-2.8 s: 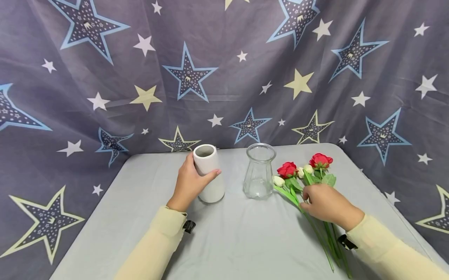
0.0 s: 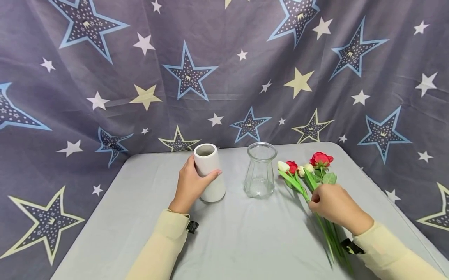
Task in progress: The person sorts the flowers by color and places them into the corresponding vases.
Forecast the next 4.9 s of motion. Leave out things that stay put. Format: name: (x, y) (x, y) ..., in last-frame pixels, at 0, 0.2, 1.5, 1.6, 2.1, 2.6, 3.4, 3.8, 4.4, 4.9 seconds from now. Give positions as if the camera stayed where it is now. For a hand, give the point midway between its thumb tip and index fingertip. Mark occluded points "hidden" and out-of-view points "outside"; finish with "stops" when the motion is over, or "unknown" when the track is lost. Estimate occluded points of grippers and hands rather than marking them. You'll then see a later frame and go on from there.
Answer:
white tulip with green leaves: (304, 194) (305, 190) (296, 161) (295, 160) (291, 155) (283, 149) (268, 134) (270, 133) (263, 127) (255, 123)
right hand: (310, 204) (305, 199) (295, 178) (294, 176) (288, 171) (280, 164) (264, 150) (264, 149) (255, 143) (245, 140)

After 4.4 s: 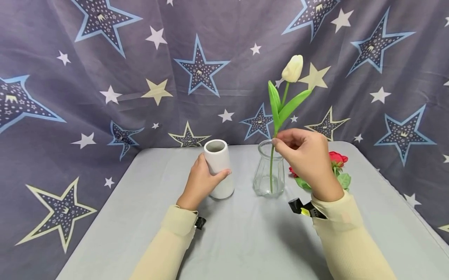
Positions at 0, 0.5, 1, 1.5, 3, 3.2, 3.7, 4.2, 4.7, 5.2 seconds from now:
white tulip with green leaves: (277, 124) (269, 120) (271, 120) (280, 121) (267, 130) (262, 129) (252, 131) (242, 133) (234, 139) (227, 145)
right hand: (268, 141) (257, 137) (255, 137) (255, 136) (238, 136) (235, 136) (229, 137) (223, 142) (221, 147) (221, 152)

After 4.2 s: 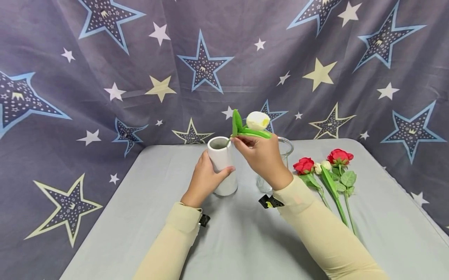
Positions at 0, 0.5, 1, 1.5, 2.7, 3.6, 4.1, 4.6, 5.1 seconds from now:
white tulip with green leaves: (246, 131) (237, 136) (230, 143) (232, 144) (227, 144) stops
right hand: (226, 139) (225, 144) (224, 149) (222, 149) (226, 150) (237, 150) (245, 157) (272, 170) (288, 175)

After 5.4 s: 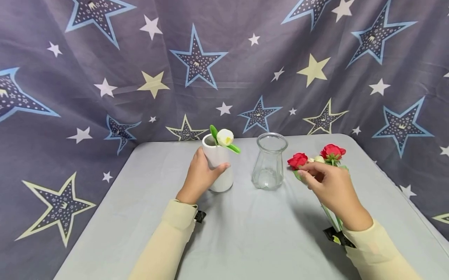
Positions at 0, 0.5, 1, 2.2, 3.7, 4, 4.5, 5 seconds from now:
right hand: (293, 173) (304, 173) (315, 174) (322, 181) (325, 194) (325, 195) (325, 196) (326, 202)

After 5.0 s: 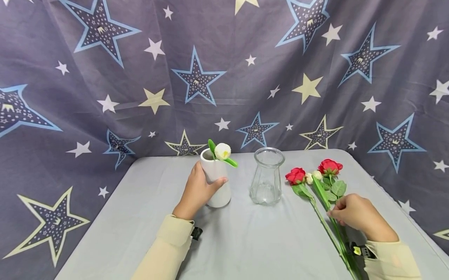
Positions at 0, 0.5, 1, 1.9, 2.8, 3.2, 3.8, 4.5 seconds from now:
white tulip with green leaves: (329, 205) (329, 205) (329, 205) (329, 205) (329, 202) (329, 199) (328, 192) (326, 185)
right hand: (325, 215) (325, 216) (324, 216) (324, 218) (326, 213) (324, 208) (323, 203) (321, 196)

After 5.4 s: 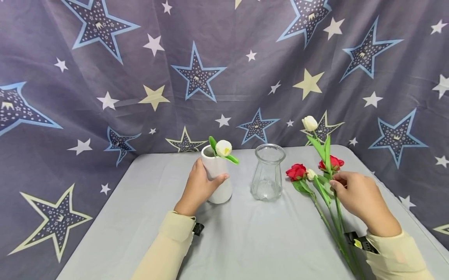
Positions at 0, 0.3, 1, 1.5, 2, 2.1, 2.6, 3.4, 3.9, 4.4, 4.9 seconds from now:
white tulip with green leaves: (328, 167) (330, 162) (327, 149) (329, 140) (326, 131) (323, 131) (314, 121) (304, 116) (293, 119) (296, 117) (289, 111)
right hand: (324, 180) (325, 180) (318, 165) (317, 156) (317, 147) (314, 147) (307, 142) (295, 135) (284, 140) (283, 139) (272, 135)

